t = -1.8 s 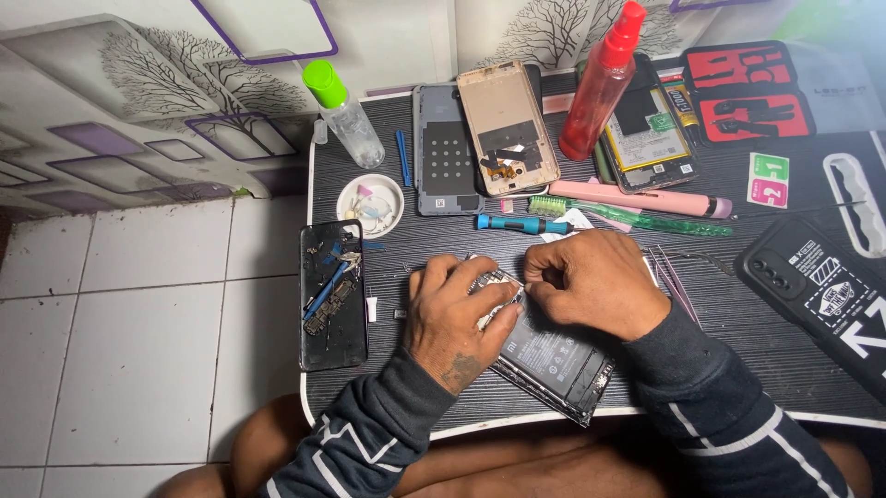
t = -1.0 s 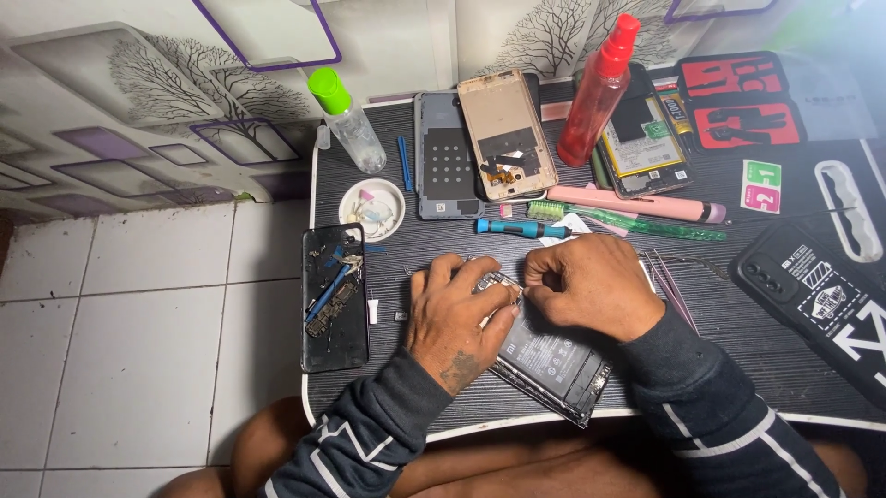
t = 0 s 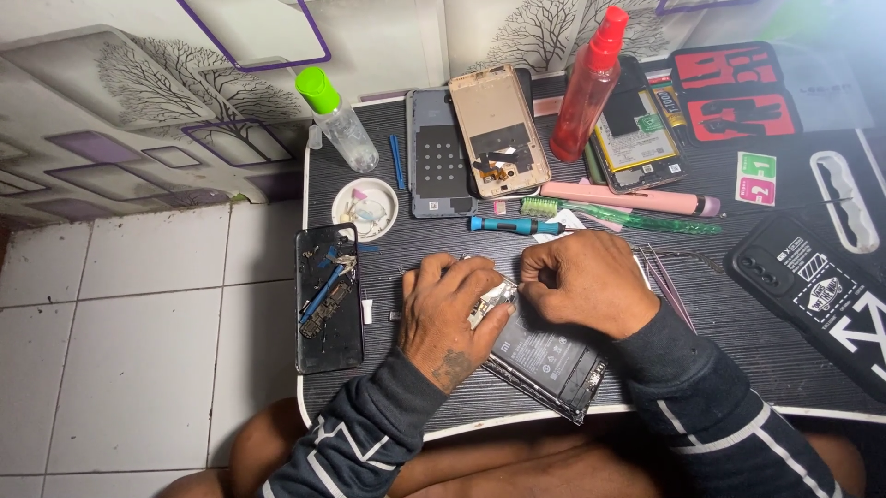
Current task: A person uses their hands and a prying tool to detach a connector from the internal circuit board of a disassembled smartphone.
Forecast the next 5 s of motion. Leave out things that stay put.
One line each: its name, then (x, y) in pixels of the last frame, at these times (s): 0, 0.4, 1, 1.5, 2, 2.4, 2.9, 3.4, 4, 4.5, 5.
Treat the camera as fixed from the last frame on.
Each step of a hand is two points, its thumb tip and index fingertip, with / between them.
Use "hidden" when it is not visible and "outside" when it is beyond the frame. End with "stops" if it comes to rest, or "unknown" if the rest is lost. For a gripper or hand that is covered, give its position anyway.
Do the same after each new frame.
left hand: (510, 309)/(500, 285) (511, 309)/(499, 285) (510, 308)/(504, 286) (509, 308)/(504, 298) (501, 305)/(500, 306) (504, 307)/(503, 300) (507, 307)/(504, 288) stops

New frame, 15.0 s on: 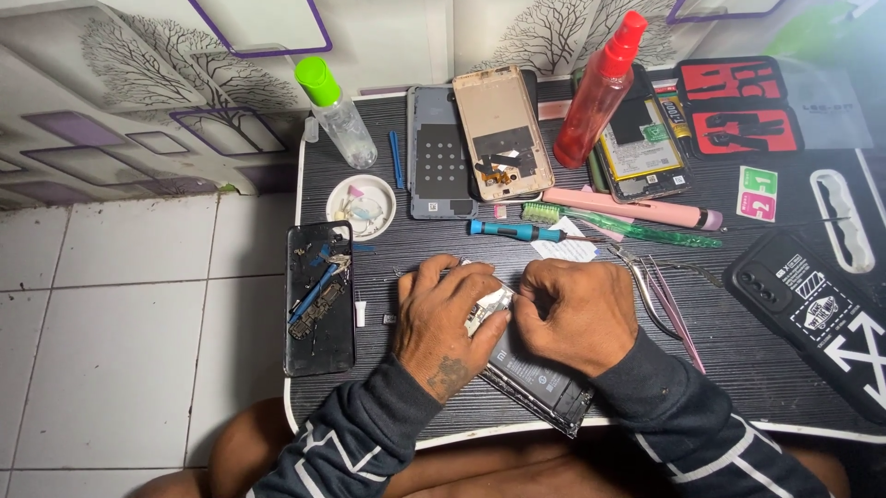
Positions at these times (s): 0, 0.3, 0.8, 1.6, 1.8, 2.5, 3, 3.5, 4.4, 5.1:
pink pen-shaped electric lighter: (633, 208) (633, 208) (633, 208) (633, 208) (633, 208) (633, 208) (633, 208) (633, 208) (657, 211) (655, 215)
tiny metal prying pin: (512, 295) (510, 297) (525, 288) (518, 286) (513, 285) (512, 282) (508, 285) (508, 286) (480, 275) (482, 275)
left hand: (508, 315)/(498, 291) (503, 310)/(498, 286) (523, 304)/(517, 280) (516, 292)/(513, 288) (507, 285)/(505, 293) (506, 281)/(508, 283) (505, 275)/(509, 281) (502, 276)/(506, 281) (465, 268)/(469, 273) (474, 269)/(474, 273)
right hand: (519, 294)/(536, 308) (523, 291)/(538, 304) (530, 290)/(543, 303) (521, 284)/(527, 309) (520, 289)/(519, 311) (515, 285)/(512, 308) (508, 286)/(517, 308) (509, 291)/(522, 314) (575, 226)/(552, 191) (577, 218)/(549, 181)

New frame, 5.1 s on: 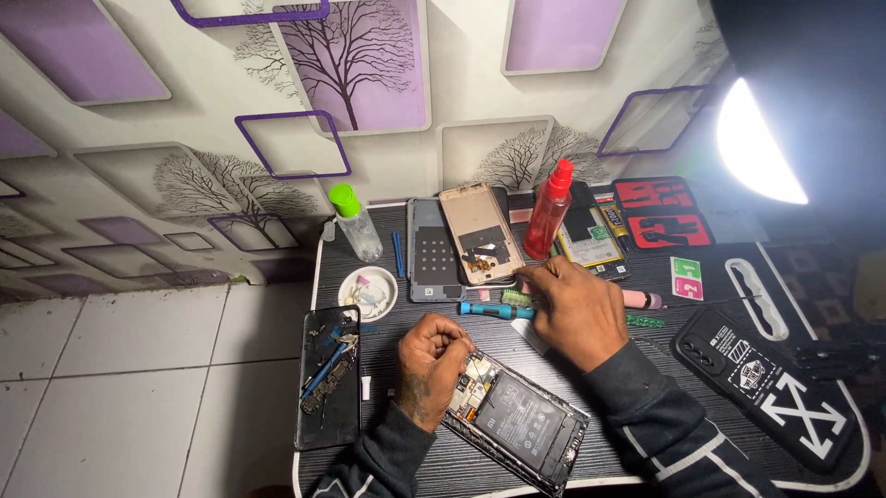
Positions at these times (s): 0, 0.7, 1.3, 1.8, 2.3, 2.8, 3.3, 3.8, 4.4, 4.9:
pink pen-shaped electric lighter: (605, 293) (546, 299) (523, 291) (538, 283) (538, 285) (533, 291) (527, 300) (520, 310) (523, 307) (528, 306)
right hand: (544, 297)/(520, 269) (584, 280)/(627, 224) (547, 270)/(570, 245) (520, 289)/(539, 242) (515, 291)/(543, 248) (507, 296)/(535, 251) (497, 311)/(519, 263) (491, 318)/(507, 276) (494, 313)/(508, 277) (496, 311)/(511, 274)

